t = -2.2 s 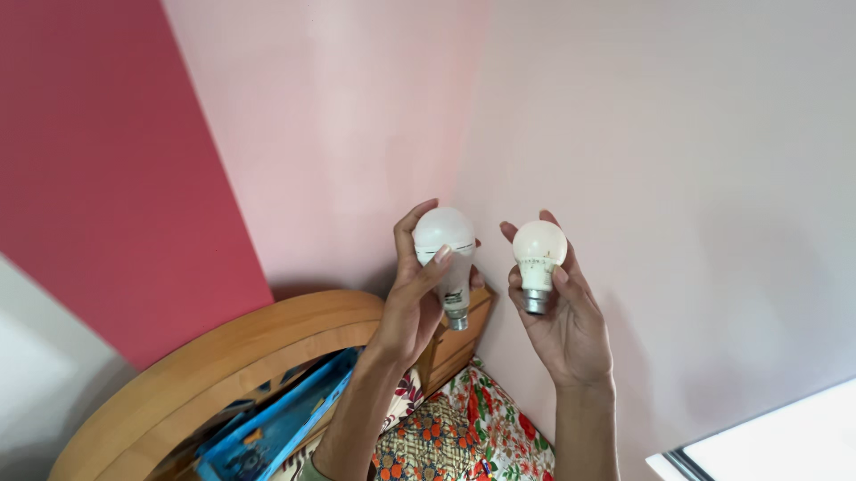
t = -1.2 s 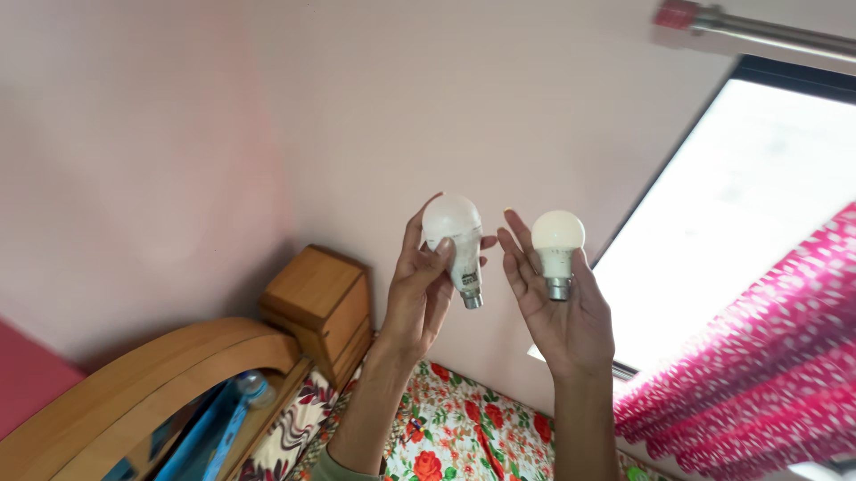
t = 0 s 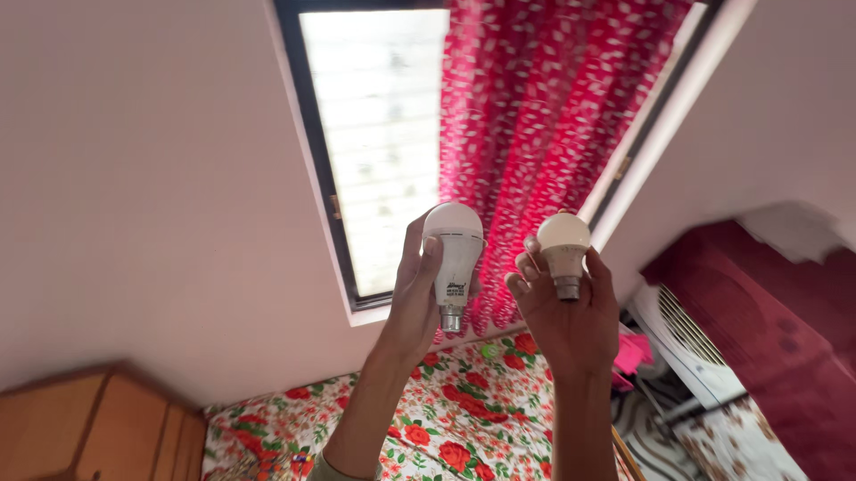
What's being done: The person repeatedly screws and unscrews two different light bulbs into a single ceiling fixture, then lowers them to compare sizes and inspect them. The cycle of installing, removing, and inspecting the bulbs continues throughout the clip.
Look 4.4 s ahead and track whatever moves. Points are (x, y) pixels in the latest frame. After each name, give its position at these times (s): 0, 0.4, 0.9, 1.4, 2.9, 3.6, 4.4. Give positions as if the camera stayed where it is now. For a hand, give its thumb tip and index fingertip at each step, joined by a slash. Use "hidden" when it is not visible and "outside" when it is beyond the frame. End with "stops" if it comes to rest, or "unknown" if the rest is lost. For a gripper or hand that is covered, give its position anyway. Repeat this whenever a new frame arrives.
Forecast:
large white LED bulb: (453, 257) (547, 235) (625, 187) (742, 202) (839, 19) outside outside
small cream LED bulb: (564, 250) (640, 243) (705, 208) (828, 234) outside outside outside
left hand: (430, 239)/(446, 211) (529, 216)/(544, 198) (605, 157)/(634, 143) (720, 174)/(763, 168) (840, 4)/outside outside outside
right hand: (592, 251)/(555, 232) (672, 247)/(629, 231) (737, 213)/(721, 177) outside/(850, 208) outside outside outside

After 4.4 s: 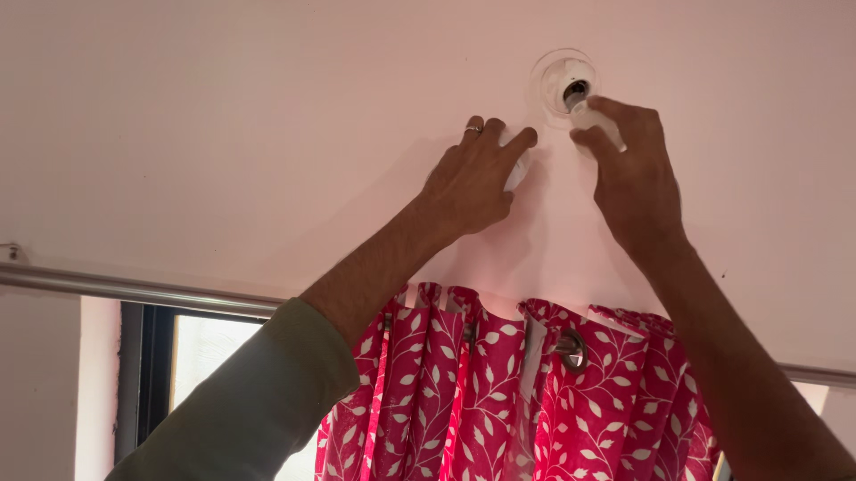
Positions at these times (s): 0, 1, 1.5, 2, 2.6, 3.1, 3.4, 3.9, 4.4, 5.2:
large white LED bulb: (516, 168) (517, 171) (513, 172) (511, 173) (497, 142) (488, 156) (491, 154) (484, 175) (403, 369) hidden
small cream LED bulb: (594, 123) (586, 114) (584, 107) (588, 118) (588, 107) (587, 113) (598, 123) (600, 182) (589, 388) outside
left hand: (498, 194)/(529, 135) (498, 196)/(531, 136) (496, 203)/(525, 145) (501, 203)/(524, 143) (482, 172)/(511, 112) (473, 184)/(500, 128) (480, 188)/(506, 127) (486, 211)/(474, 129) (457, 408)/(398, 306) unknown
right hand: (599, 150)/(581, 134) (582, 140)/(567, 126) (585, 132)/(580, 95) (563, 147)/(584, 96) (564, 144)/(575, 103) (599, 153)/(576, 114) (587, 163)/(588, 124) (592, 209)/(629, 155) (542, 414)/(627, 361) outside

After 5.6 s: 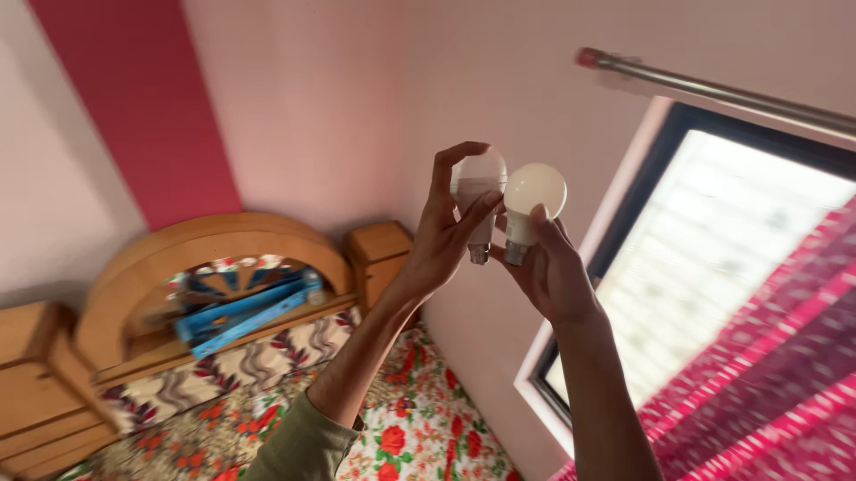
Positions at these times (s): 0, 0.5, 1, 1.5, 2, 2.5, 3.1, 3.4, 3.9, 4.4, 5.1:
large white LED bulb: (479, 191) (335, 171) (263, 192) (286, 146) (311, 112) (330, 115) (309, 95) (298, 85) (336, 81) (375, 90) (461, 102)
small cream LED bulb: (531, 203) (384, 186) (282, 170) (196, 147) (219, 114) (251, 117) (252, 101) (245, 82) (306, 80) (363, 88) (448, 97)
left hand: (497, 196)/(483, 149) (335, 180)/(358, 153) (249, 166)/(279, 156) (209, 149)/(177, 134) (246, 119)/(228, 90) (264, 129)/(246, 95) (265, 110)/(255, 85) (256, 93)/(247, 64) (311, 93)/(309, 66) (367, 105)/(368, 76) (450, 117)/(453, 82)
right hand: (545, 209)/(514, 191) (371, 198)/(363, 171) (266, 231)/(289, 166) (286, 178)/(293, 170) (309, 133)/(296, 85) (333, 133)/(319, 96) (300, 106)/(294, 82) (290, 93)/(296, 63) (329, 89)/(340, 59) (371, 98)/(378, 66) (455, 112)/(467, 76)

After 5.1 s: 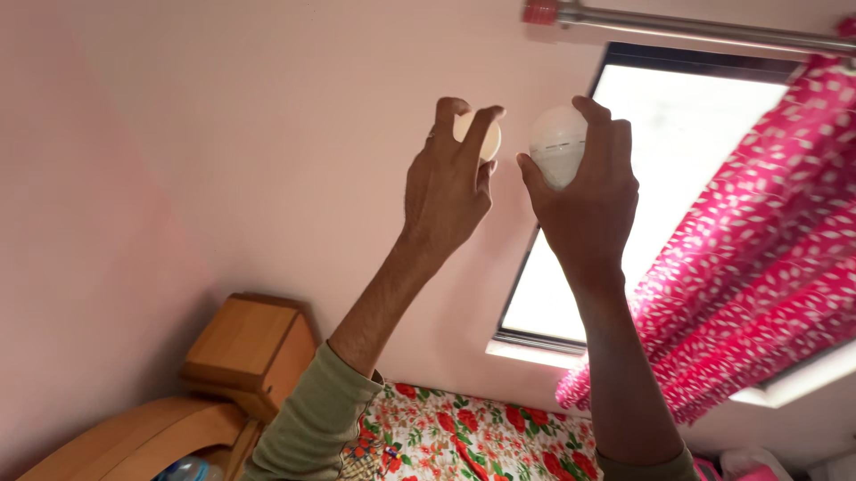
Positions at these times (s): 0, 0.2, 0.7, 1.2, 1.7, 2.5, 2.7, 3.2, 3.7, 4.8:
large white LED bulb: (558, 146) (623, 144) (809, 168) outside outside outside outside outside outside outside
small cream LED bulb: (477, 136) (541, 127) (713, 140) outside outside outside outside outside outside outside
left hand: (486, 166)/(495, 111) (549, 159)/(561, 104) (716, 173)/(742, 122) outside outside outside outside outside outside outside
right hand: (520, 159)/(578, 102) (580, 156)/(650, 100) (752, 174)/outside outside outside outside outside outside outside outside

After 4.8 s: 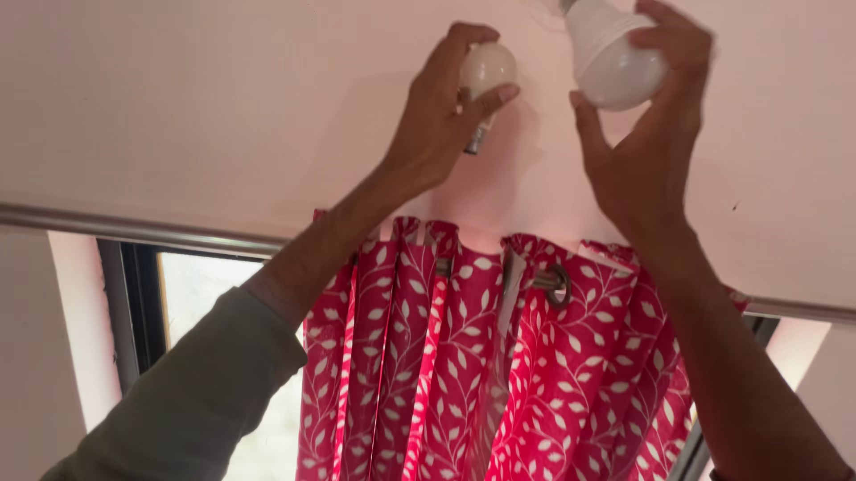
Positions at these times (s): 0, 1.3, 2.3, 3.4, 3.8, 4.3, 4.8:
large white LED bulb: (613, 56) (598, 30) (595, 24) (593, 20) (586, 18) (594, 25) (597, 23)
small cream LED bulb: (487, 86) (493, 61) (492, 57) (490, 60) stops
left hand: (515, 86)/(493, 39) (514, 48)/(490, 27) (513, 44)/(489, 23) (509, 44)/(492, 26) (507, 44)/(492, 24) (507, 45)/(493, 27) (511, 50)/(491, 28)
right hand: (578, 107)/(648, 44) (564, 74)/(626, 5) (538, 68)/outside (574, 74)/outside (587, 82)/(571, 16) (582, 77)/(586, 6) (591, 78)/(567, 18)

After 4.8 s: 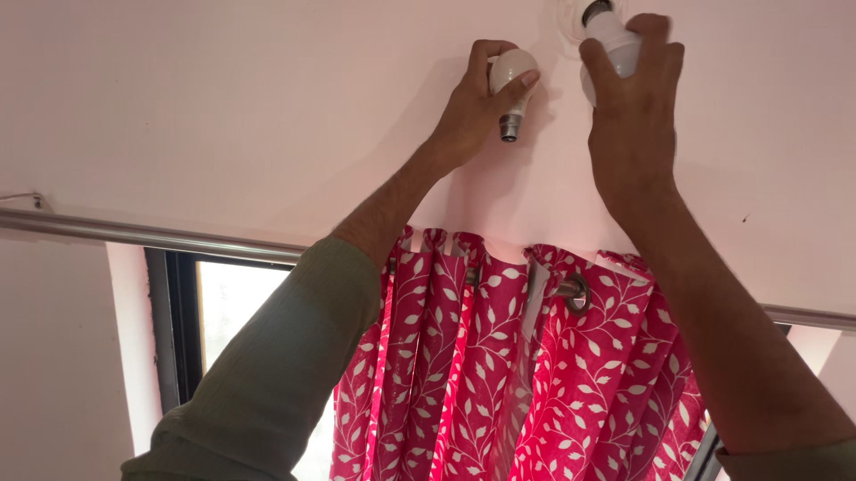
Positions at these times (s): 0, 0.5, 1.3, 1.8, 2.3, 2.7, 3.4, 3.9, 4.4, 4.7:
large white LED bulb: (613, 53) (604, 92) (499, 292) outside hidden hidden hidden hidden hidden hidden
small cream LED bulb: (514, 87) (508, 99) (332, 364) hidden hidden hidden hidden hidden hidden hidden
left hand: (531, 75)/(512, 54) (533, 100)/(507, 64) (372, 367)/(352, 317) unknown
right hand: (607, 101)/(585, 49) (588, 121)/(604, 58) (450, 323)/(531, 247) outside unknown

